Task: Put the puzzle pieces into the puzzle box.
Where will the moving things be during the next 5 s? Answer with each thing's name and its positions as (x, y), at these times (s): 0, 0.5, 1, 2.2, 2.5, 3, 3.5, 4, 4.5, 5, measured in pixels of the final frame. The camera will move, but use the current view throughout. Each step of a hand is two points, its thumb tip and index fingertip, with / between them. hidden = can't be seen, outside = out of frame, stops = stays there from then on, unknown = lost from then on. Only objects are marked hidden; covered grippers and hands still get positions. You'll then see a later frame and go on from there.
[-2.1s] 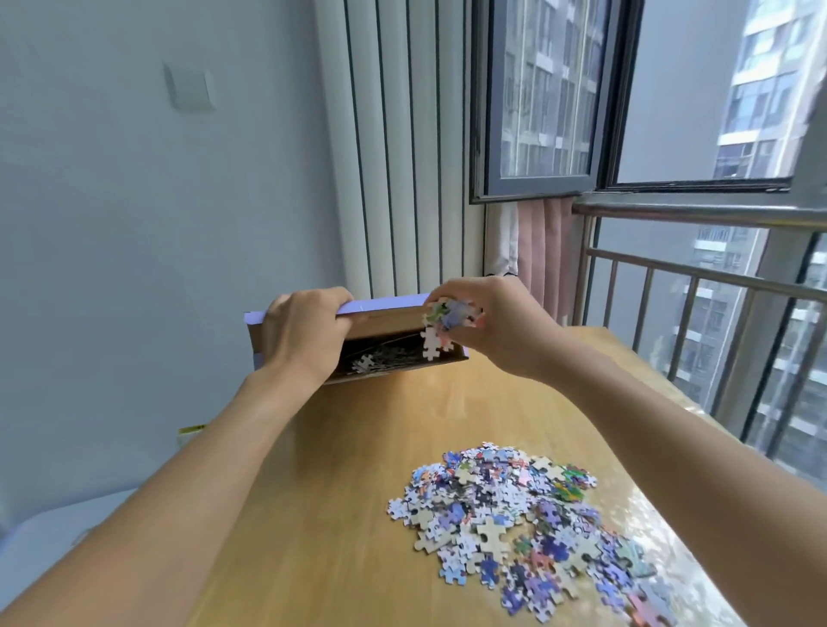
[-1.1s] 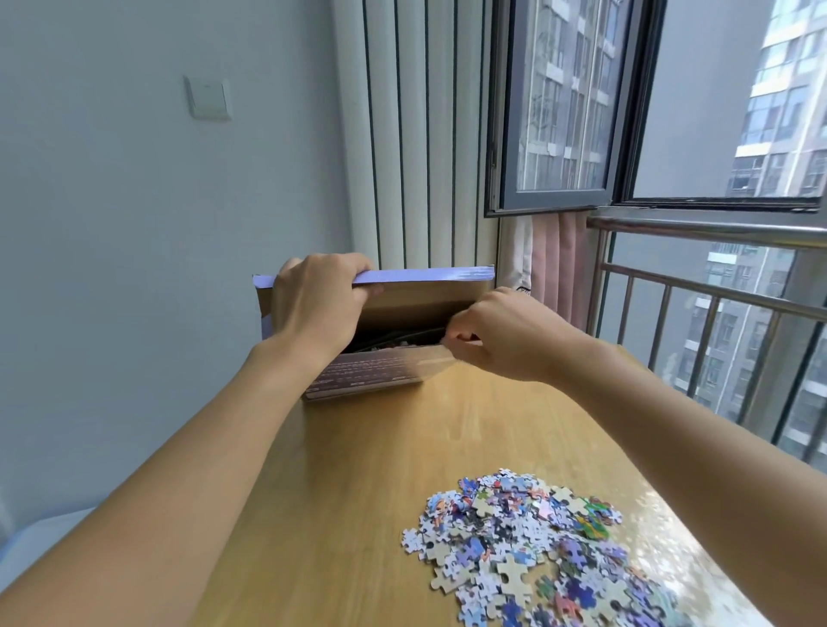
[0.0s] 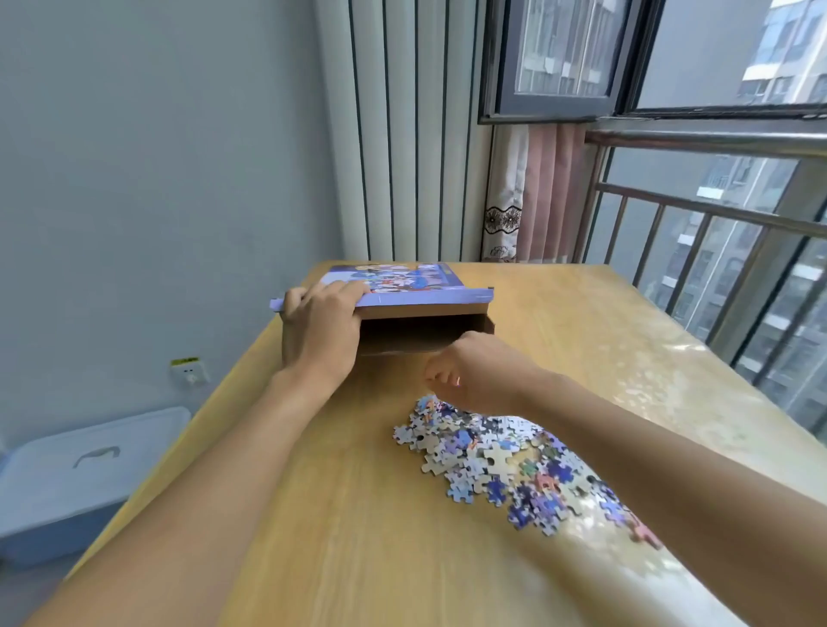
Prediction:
purple cardboard puzzle box: (390, 305) (406, 315) (406, 324) (419, 322) (418, 322) (421, 289) (415, 267) (419, 267) (424, 282) (413, 322)
handful of puzzle pieces: hidden hidden (490, 429) (469, 421) (469, 421) (476, 316) (453, 288) (446, 291) hidden hidden
left hand: (337, 305)/(359, 293) (362, 329)/(381, 316) (363, 351)/(368, 342) (353, 321)/(360, 324) (350, 321)/(359, 324) (342, 256)/(349, 274) (339, 231)/(342, 244) (343, 230)/(344, 240) (338, 249)/(346, 269) (338, 319)/(346, 328)
right hand: (438, 375)/(438, 388) (445, 434)/(443, 398) (495, 488)/(457, 400) (472, 443)/(460, 405) (472, 431)/(460, 408) (475, 326)/(469, 307) (472, 294)/(468, 288) (497, 296)/(493, 303) (445, 345)/(446, 358) (420, 432)/(421, 387)

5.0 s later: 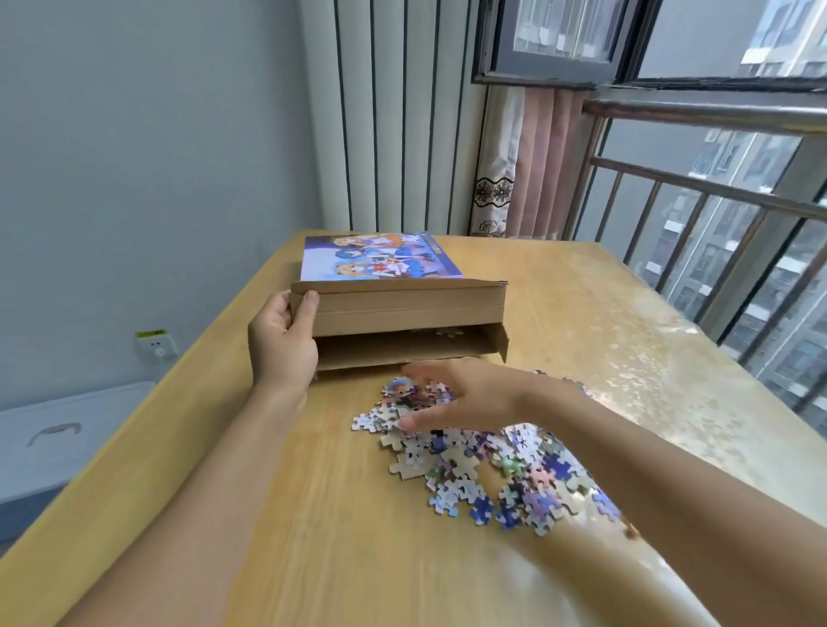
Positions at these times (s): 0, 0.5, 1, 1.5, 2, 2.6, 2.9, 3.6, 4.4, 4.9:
purple cardboard puzzle box: (394, 297) (384, 305) (390, 308) (391, 308) (396, 289) (403, 239) (401, 236) (394, 286) (395, 307) (394, 309)
handful of puzzle pieces: hidden (420, 420) (442, 433) (434, 420) (437, 403) (431, 274) (429, 270) hidden hidden hidden
left hand: (309, 292)/(317, 302) (298, 307)/(307, 315) (309, 312)/(319, 320) (310, 307)/(319, 314) (307, 265)/(318, 271) (303, 194)/(311, 223) (300, 191)/(310, 214) (296, 260)/(309, 271) (329, 318)/(314, 312) (325, 310)/(322, 309)
right hand: (399, 420)/(401, 368) (413, 446)/(395, 411) (438, 487)/(400, 408) (450, 436)/(427, 402) (457, 399)/(444, 392) (471, 283)/(447, 273) (446, 272)/(450, 262) (451, 382)/(441, 376) (553, 463)/(555, 370) (494, 451)/(477, 395)

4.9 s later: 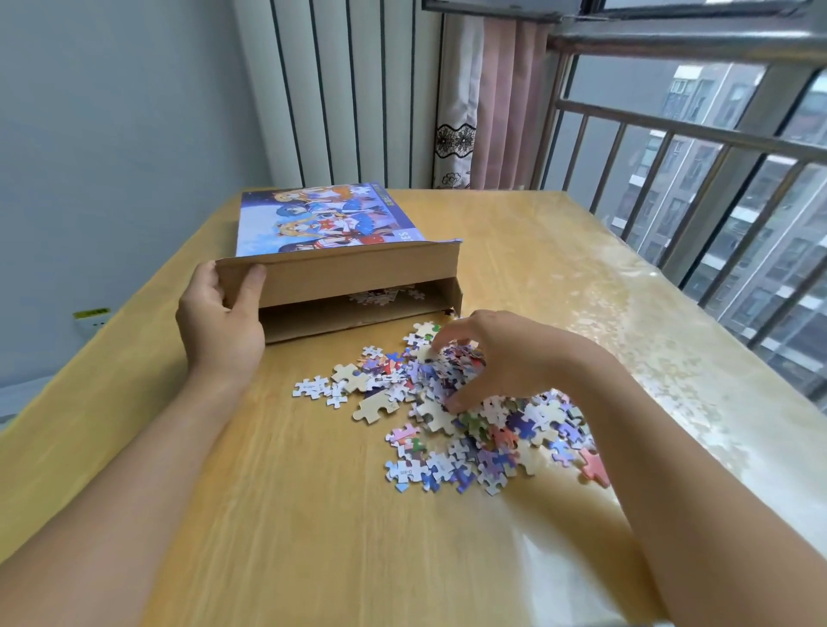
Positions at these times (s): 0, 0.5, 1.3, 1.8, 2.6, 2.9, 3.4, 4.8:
purple cardboard puzzle box: (336, 260) (336, 253) (329, 243) (324, 172) (330, 184) (338, 199) (325, 241) (317, 248)
handful of puzzle pieces: (459, 368) (449, 377) (440, 273) (346, 220) (357, 224) hidden hidden hidden
left hand: (253, 264)/(251, 263) (249, 250)/(250, 261) (227, 212)/(231, 219) (209, 119)/(216, 135) (210, 132)/(221, 149) (222, 151)/(234, 166) (220, 212)/(224, 212) (222, 231)/(224, 231)
right hand: (447, 405)/(431, 348) (445, 439)/(425, 350) (420, 299)/(417, 272) (387, 218)/(347, 211) (372, 261)/(365, 234) (348, 262)/(354, 219) (460, 318)/(467, 303) (412, 360)/(411, 342)

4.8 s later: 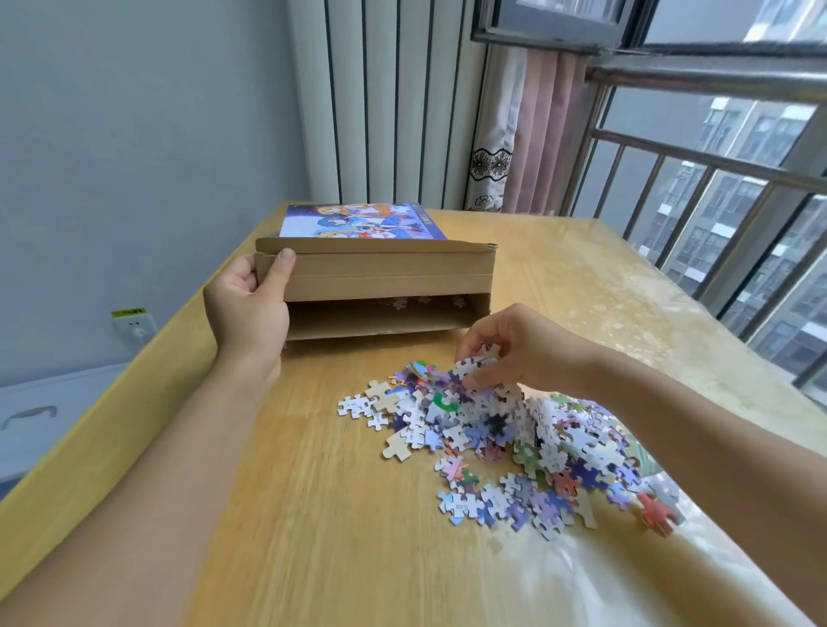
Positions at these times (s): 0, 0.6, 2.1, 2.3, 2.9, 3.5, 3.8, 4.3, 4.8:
purple cardboard puzzle box: (375, 270) (386, 211) (395, 270) (399, 281) (400, 286) (394, 285) (393, 287) (392, 280) (389, 271)
handful of puzzle pieces: (476, 365) (390, 242) hidden hidden hidden hidden hidden hidden hidden
handful of puzzle pieces: hidden hidden hidden hidden hidden (476, 413) (472, 407) (482, 362) (472, 316)
left hand: (287, 250)/(290, 249) (286, 159)/(291, 178) (317, 249)/(321, 260) (322, 269)/(325, 283) (319, 268)/(318, 291) (307, 258)/(309, 276) (308, 260)/(312, 266) (295, 244)/(302, 250) (283, 229)/(291, 242)
right hand: (463, 386)/(462, 368) (414, 250)/(402, 252) (442, 322)/(438, 321) (582, 375)/(615, 364) (498, 500)/(534, 416) (451, 467)/(464, 379) (458, 440)/(457, 381) (476, 385)/(468, 359) (460, 328)/(463, 322)

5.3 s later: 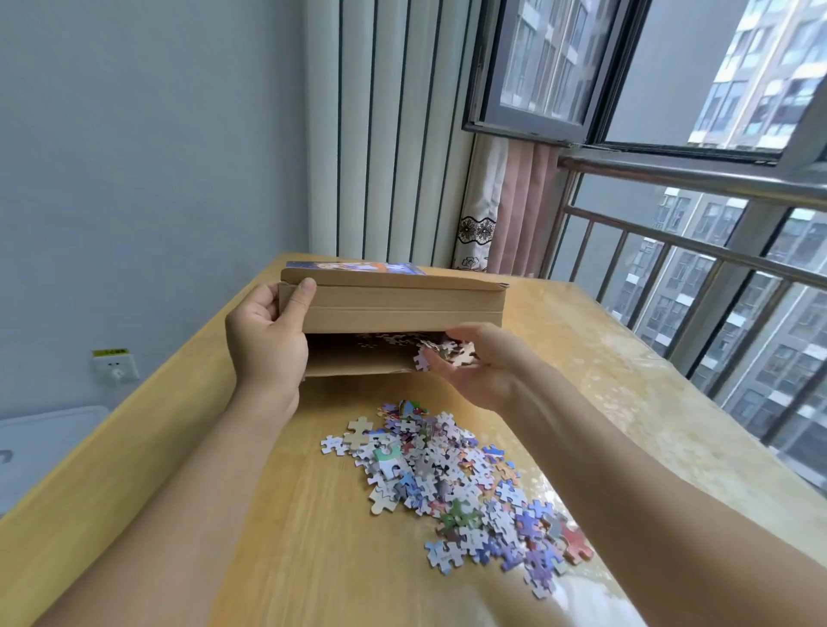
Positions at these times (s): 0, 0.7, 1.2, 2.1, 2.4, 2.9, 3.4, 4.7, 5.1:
handful of puzzle pieces: (446, 352) (432, 350) (407, 337) hidden hidden hidden hidden hidden hidden
handful of puzzle pieces: hidden hidden hidden hidden hidden (430, 452) (429, 440) (426, 347) (434, 354)
left hand: (303, 278)/(309, 288) (307, 277)/(314, 292) (299, 269)/(307, 286) (310, 283)/(315, 302) (307, 292)/(308, 313) (313, 290)/(317, 306) stops
right hand: (438, 337)/(447, 337) (439, 361)/(455, 345) (438, 355)/(405, 340) (404, 418)/(407, 398) (406, 509)/(389, 411) (425, 473)/(410, 420) (431, 455)/(412, 422) (461, 285)/(431, 319) (445, 368)/(432, 348)

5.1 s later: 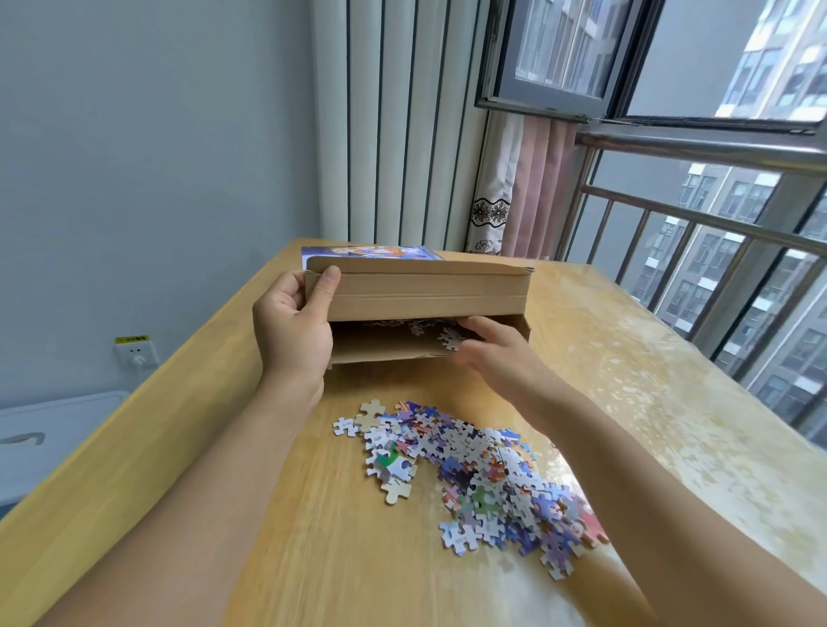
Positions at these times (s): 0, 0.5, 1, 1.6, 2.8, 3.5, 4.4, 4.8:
handful of puzzle pieces: hidden hidden hidden (499, 450) (472, 387) (457, 344) (433, 335) (425, 337)
right hand: (458, 350)/(445, 330) (409, 364)/(427, 332) (343, 477)/(332, 405) (531, 533)/(455, 397) (470, 415)/(470, 402) (446, 333)/(448, 335) (471, 318)/(456, 316) (457, 371)/(436, 339)

